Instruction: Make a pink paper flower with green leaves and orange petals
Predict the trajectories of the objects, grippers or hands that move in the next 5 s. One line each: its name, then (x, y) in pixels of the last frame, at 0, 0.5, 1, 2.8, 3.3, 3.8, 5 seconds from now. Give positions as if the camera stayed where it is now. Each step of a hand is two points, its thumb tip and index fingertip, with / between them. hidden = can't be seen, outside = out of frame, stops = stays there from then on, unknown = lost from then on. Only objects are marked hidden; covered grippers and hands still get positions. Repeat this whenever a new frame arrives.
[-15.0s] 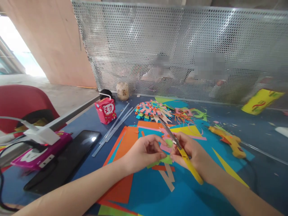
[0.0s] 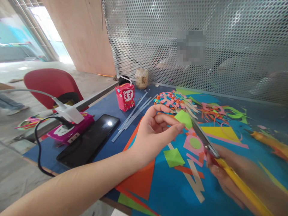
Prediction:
yellow and red handled scissors: (218, 158) (218, 158) (217, 158) hidden (218, 154) (219, 150) (255, 151)
small green paper piece: (184, 119) (186, 121) (185, 122) (186, 120) (180, 116) (184, 118) (205, 150)
left hand: (183, 125)/(169, 114) (187, 126)/(172, 117) (186, 126)/(173, 118) (180, 123)/(172, 117) (174, 117)/(168, 115) (179, 123)/(172, 115) (205, 156)/(196, 142)

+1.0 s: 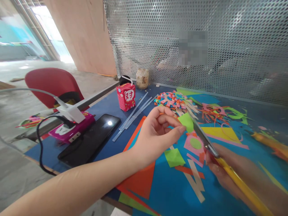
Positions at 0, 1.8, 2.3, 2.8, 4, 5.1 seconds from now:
yellow and red handled scissors: (218, 158) hidden (219, 154) (220, 150) (255, 152) (250, 156)
small green paper piece: (186, 122) (187, 121) (181, 116) (185, 118) (206, 150) (204, 156)
left hand: (187, 127)/(174, 118) (181, 123)/(173, 117) (175, 117)/(169, 115) (180, 123)/(173, 115) (205, 157)/(196, 142) (203, 165)/(199, 150)

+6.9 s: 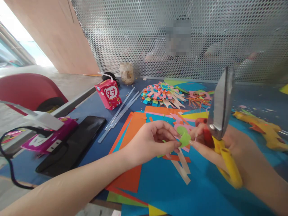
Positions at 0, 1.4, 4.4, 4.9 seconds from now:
yellow and red handled scissors: (217, 133) (223, 132) hidden (199, 146)
small green paper piece: (185, 139) (185, 139) (161, 117) (160, 116)
left hand: (183, 145)/(177, 137) (186, 144)/(178, 133) (163, 118)/(145, 110) (163, 117)/(146, 106)

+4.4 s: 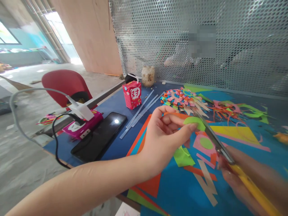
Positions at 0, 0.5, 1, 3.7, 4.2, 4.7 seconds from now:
yellow and red handled scissors: hidden (233, 163) (237, 161) (253, 174) (255, 175) (241, 152)
small green paper piece: (195, 124) (193, 123) (193, 124) (198, 148) (198, 148) (197, 152)
left hand: (197, 125)/(176, 114) (197, 124)/(177, 110) (197, 124)/(178, 108) (203, 153)/(194, 125) (209, 154)/(196, 126) (207, 157)/(193, 126)

